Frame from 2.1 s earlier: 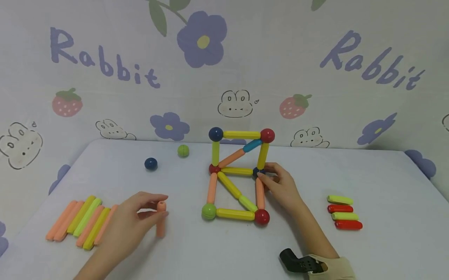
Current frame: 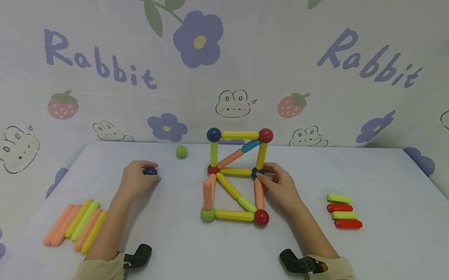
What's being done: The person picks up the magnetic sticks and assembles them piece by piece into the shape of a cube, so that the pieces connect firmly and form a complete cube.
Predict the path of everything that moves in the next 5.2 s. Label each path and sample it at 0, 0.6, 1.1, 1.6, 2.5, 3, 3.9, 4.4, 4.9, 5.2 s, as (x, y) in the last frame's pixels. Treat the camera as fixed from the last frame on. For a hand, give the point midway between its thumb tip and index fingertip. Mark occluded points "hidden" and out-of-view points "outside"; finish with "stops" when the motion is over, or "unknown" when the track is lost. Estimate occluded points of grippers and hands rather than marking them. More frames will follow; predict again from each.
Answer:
dark blue magnetic ball: (151, 173) (181, 161) (206, 175) stops
long yellow magnetic stick: (112, 229) (112, 229) (112, 229) (115, 228) (118, 226) (133, 229) (186, 159) (203, 157) (209, 156) (210, 154)
left hand: (168, 168) (195, 159) (216, 173) (195, 167) (144, 208) (155, 213) (187, 150) (207, 148) (214, 145) (207, 151)

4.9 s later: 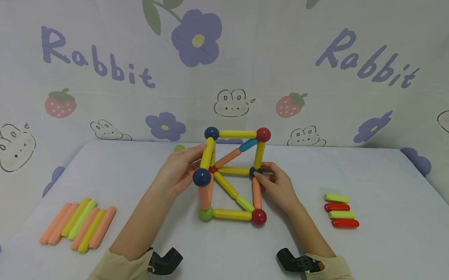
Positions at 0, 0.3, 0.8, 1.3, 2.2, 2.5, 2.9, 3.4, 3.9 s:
long pink magnetic stick: (55, 223) (55, 223) (55, 223) (54, 223) (53, 222) (63, 217) (101, 215) (153, 226) (195, 234)
short lime magnetic stick: (337, 198) (337, 198) (337, 198) (337, 198) (337, 198) (337, 198) (336, 197) (334, 196) (331, 188)
left hand: (212, 145) (205, 151) (158, 179) (90, 194) (76, 204) (87, 197) (126, 198) (175, 207) (213, 217)
right hand: (257, 167) (257, 167) (257, 167) (257, 167) (260, 167) (276, 170) (304, 178) (320, 188) (314, 182)

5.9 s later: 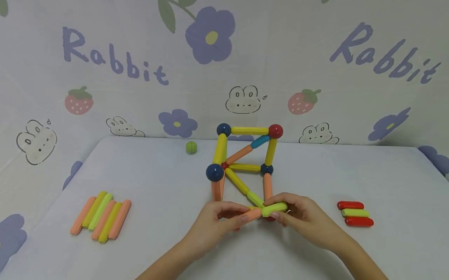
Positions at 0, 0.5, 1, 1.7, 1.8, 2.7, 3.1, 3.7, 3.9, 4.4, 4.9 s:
long pink magnetic stick: (247, 219) (247, 219) (245, 223) (232, 256) (224, 256) (172, 216) (202, 183) (214, 185) hidden hidden hidden
short lime magnetic stick: (274, 208) (279, 201) (272, 203) (261, 232) (253, 234) (190, 187) (196, 154) (211, 151) (214, 150) (216, 147) hidden
left hand: (254, 206) (253, 207) (255, 209) (243, 236) (236, 236) (188, 198) (208, 171) (220, 159) (223, 159) (222, 144) (227, 138)
right hand: (266, 204) (273, 193) (274, 193) (273, 193) (272, 194) (267, 174) stops

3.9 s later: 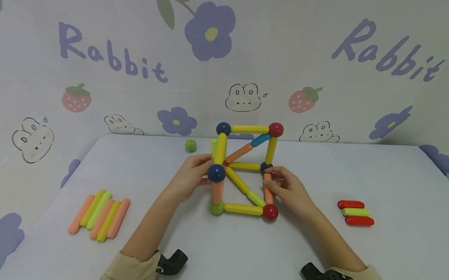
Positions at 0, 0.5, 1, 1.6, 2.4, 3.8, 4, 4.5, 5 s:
partly built magnetic cube: (246, 170) (246, 170) (246, 170) (246, 170) (245, 170) (242, 156) stops
long pink magnetic stick: (216, 192) (216, 192) (216, 192) (216, 192) (216, 192) (206, 147) (209, 143) (213, 141) (213, 141)
dark blue magnetic ball: (216, 173) (216, 173) (216, 173) (216, 173) (216, 173) (205, 130) (209, 126) (213, 124) (213, 124)
long yellow magnetic stick: (220, 149) (220, 149) (220, 149) (220, 149) (220, 149) (228, 122) (233, 122) (238, 123) (238, 123)
short lime magnetic stick: (214, 149) (216, 145) hidden hidden hidden (237, 128) (243, 130) (248, 131) (248, 132)
left hand: (223, 158) (222, 143) (226, 137) (224, 138) (216, 193) (211, 164) (214, 159) (227, 162) (239, 172)
right hand: (264, 173) (265, 173) (265, 174) (264, 174) (264, 174) (266, 172) (264, 177) (261, 182) (263, 183)

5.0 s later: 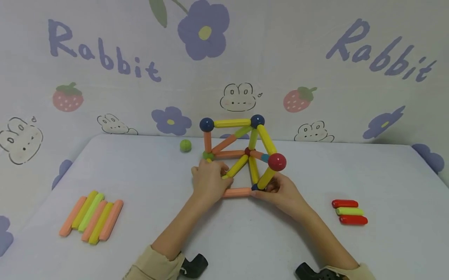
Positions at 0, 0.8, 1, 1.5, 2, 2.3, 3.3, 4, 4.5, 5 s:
long pink magnetic stick: (111, 220) (111, 220) (111, 220) (111, 220) (111, 220) (111, 220) (134, 218) (205, 177) stops
left hand: (234, 172) (234, 171) (233, 171) (233, 171) (221, 170) (188, 179) (156, 200) (211, 167) (206, 150) (194, 136)

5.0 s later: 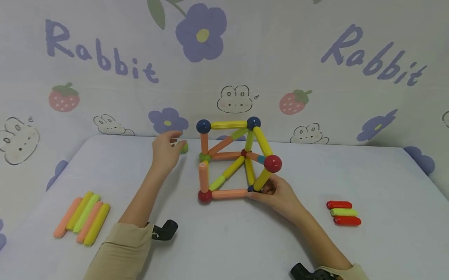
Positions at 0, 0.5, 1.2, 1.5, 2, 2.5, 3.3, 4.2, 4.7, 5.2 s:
green magnetic ball: (182, 147) (180, 150) (193, 154) (201, 159) stops
long pink magnetic stick: (68, 217) (68, 217) (68, 217) (68, 217) (68, 217) (68, 218) (67, 220) (137, 167) (172, 148) (186, 142)
left hand: (191, 137) (194, 147) (204, 150) (211, 156) (172, 159) (104, 183) (92, 196) (145, 154) (174, 139) (189, 135)

